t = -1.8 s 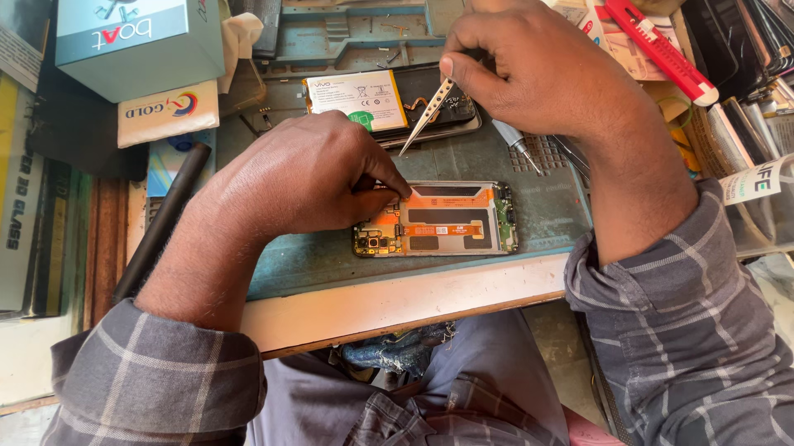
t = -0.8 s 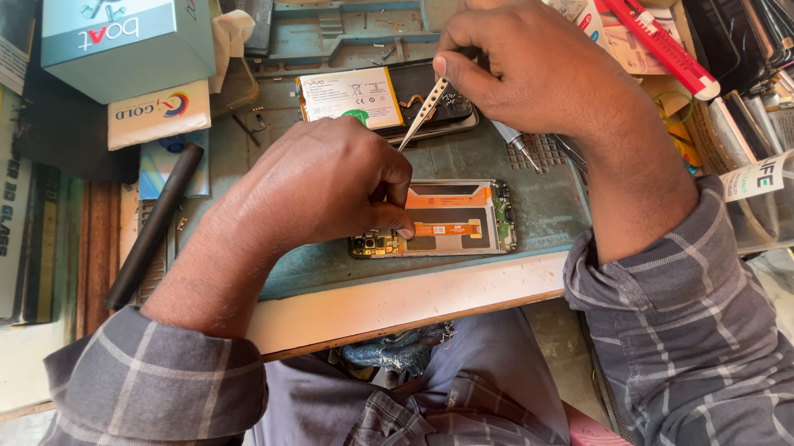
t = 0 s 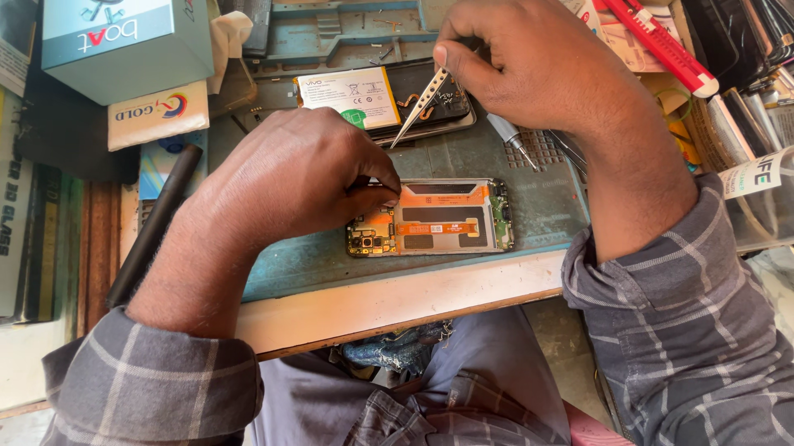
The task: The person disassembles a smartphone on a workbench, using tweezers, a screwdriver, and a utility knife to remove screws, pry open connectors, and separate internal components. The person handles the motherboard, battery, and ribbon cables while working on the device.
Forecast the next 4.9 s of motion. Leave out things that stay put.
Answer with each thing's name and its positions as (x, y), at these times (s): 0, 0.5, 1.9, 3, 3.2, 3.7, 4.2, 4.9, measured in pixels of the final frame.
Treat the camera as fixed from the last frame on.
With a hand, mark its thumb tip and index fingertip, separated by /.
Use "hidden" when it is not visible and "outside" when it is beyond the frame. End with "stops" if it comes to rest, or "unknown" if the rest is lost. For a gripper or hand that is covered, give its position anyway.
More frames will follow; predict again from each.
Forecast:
perforated metal tweezers: (428, 94) (430, 91) (436, 173) (419, 191) (409, 202) (420, 196) (428, 195) (427, 197)
left hand: (375, 197)/(385, 185) (380, 192)/(389, 184) (328, 194)/(342, 172) (327, 202)/(339, 177) (328, 203)/(340, 178) (326, 211)/(339, 177) stops
right hand: (440, 56)/(455, 52) (441, 52)/(459, 49) (448, 185)/(428, 159) (408, 205)/(411, 191) (407, 216)/(418, 194) (410, 211)/(420, 198) (411, 217)/(433, 196) (406, 216)/(424, 198)

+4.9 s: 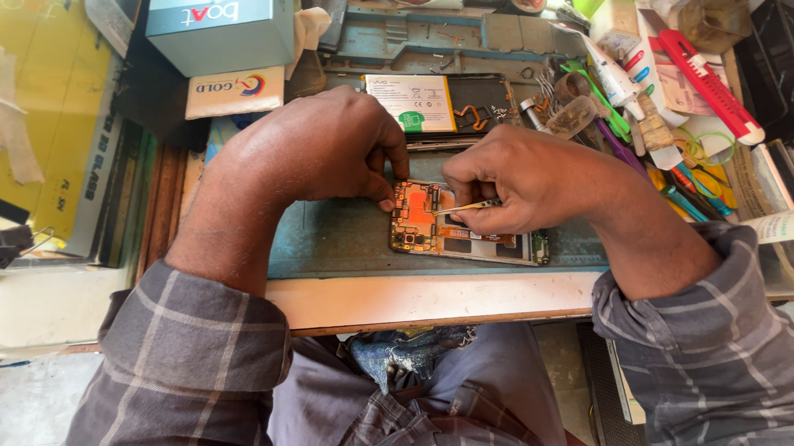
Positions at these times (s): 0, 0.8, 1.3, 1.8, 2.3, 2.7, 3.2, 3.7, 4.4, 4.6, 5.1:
perforated metal tweezers: (480, 206) (478, 205) (478, 205) (480, 204) (488, 136) (468, 155) (502, 154) (520, 137) (516, 135) (509, 140) (555, 82)
left hand: (383, 204)/(397, 177) (380, 203)/(396, 174) (380, 200)/(393, 176) (380, 201)/(393, 176) (380, 199)/(392, 174) (382, 200)/(388, 177) (387, 242)/(395, 173) (388, 241)/(382, 185) (387, 240)/(379, 198) (387, 240)/(380, 195) (396, 244)/(384, 189)
right hand: (457, 221)/(477, 207) (457, 219)/(476, 207) (457, 218)/(479, 207) (459, 222)/(478, 207) (462, 145)/(468, 118) (453, 160)/(442, 139) (470, 200)/(473, 173) (483, 191)/(486, 176) (476, 182)/(483, 172) (473, 189)/(478, 176) (535, 103)/(533, 64)

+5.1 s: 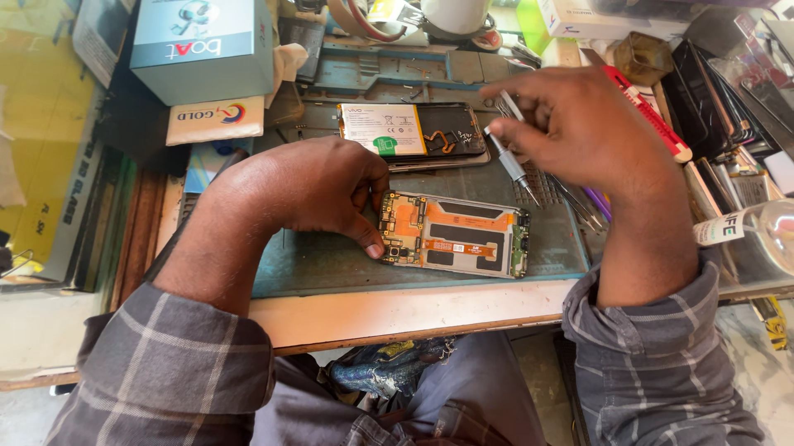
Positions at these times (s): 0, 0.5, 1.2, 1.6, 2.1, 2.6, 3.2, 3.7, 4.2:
perforated metal tweezers: (517, 114) (548, 184) (548, 184) hidden hidden hidden hidden hidden hidden
grey precision screwdriver: (510, 162) (510, 162) (515, 122) (450, 142) (428, 143) (419, 153) (426, 160) stops
left hand: (379, 261)/(367, 210) (381, 261)/(371, 208) (377, 257)/(368, 208) (379, 257)/(362, 206) (374, 244)/(360, 205) stops
right hand: (501, 132)/(498, 99) (521, 149)/(525, 112) (517, 154)/(509, 98) (477, 163)/(444, 90) (427, 174)/(414, 102) (416, 182)/(409, 122) (418, 187)/(418, 138) (421, 188)/(400, 128) (421, 185)/(395, 137)

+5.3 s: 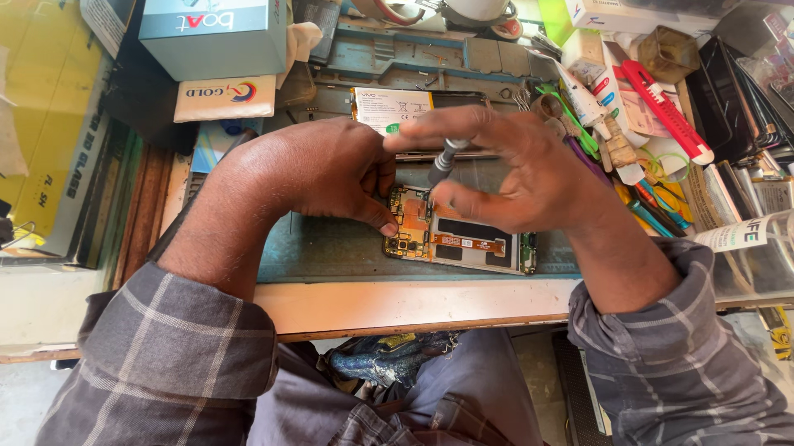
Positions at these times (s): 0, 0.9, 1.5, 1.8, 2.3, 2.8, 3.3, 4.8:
grey precision screwdriver: (444, 161) (448, 150) (445, 153) (446, 155) (447, 150) (448, 147) (477, 99) (489, 76)
right hand: (435, 195)/(412, 133) (446, 171)/(418, 113) (468, 156)/(417, 120) (482, 151)/(414, 115) (438, 187)/(425, 107) (448, 167)/(424, 93) (473, 102)/(487, 25) (465, 99)/(505, 16)

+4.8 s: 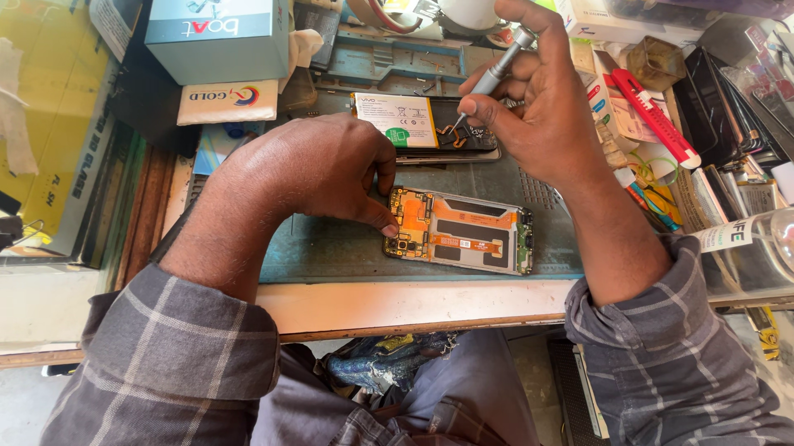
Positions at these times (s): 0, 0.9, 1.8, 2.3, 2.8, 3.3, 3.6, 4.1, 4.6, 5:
grey precision screwdriver: (489, 82) (509, 61) (518, 51) (459, 126) (468, 168) (473, 169) (470, 169) stops
left hand: (384, 231)/(375, 193) (383, 231)/(373, 194) (384, 232)/(372, 193) (381, 235)/(377, 196) (384, 221)/(385, 186) (388, 195)/(389, 188) (380, 186)/(399, 182) (382, 184)/(394, 184) (396, 183)/(398, 185) (405, 182)/(401, 189)
right hand: (465, 104)/(504, 24) (490, 67)/(508, 40) (492, 61)/(515, 36) (462, 144)/(454, 140) (452, 186)/(459, 183) (452, 188)/(455, 177) (452, 187)/(455, 176) (450, 185)/(453, 177) (447, 187)/(450, 177) (443, 187)/(453, 179)

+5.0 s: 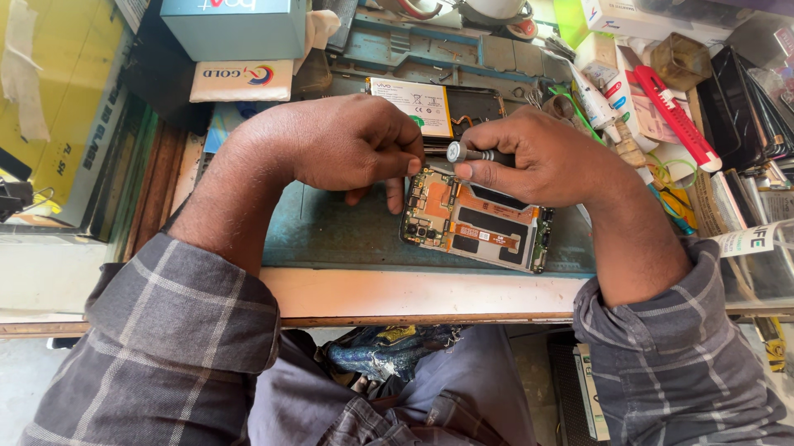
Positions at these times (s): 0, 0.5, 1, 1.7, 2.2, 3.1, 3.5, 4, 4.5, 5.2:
opened smartphone with exposed motherboard: (476, 219) (476, 225) (476, 230) (475, 232) (477, 233) (478, 226) (478, 212) (483, 99) (453, 90) (427, 127)
perforated metal tweezers: (575, 181) (575, 181) (575, 181) (569, 119) (529, 145) (575, 139) (538, 169) (587, 106) (543, 122) (627, 20)
grey precision screwdriver: (490, 156) (508, 159) (516, 190) stops
left hand: (421, 169)/(416, 176) (407, 180)/(403, 187) (408, 190)/(402, 190) (417, 192)/(402, 193) (424, 195)/(415, 192) (423, 173)/(409, 185) (427, 153)/(414, 155) (453, 116)/(427, 78) (469, 170)/(411, 56) (404, 183)/(425, 71)
right hand: (459, 176)/(470, 169) (492, 178)/(491, 158) (533, 159)/(537, 148) (564, 154)/(582, 136) (502, 197)/(518, 175) (573, 102)/(550, 92) (487, 183)/(497, 159) (521, 85)/(544, 71) (481, 113)/(513, 83) (599, 34)/(570, 34)

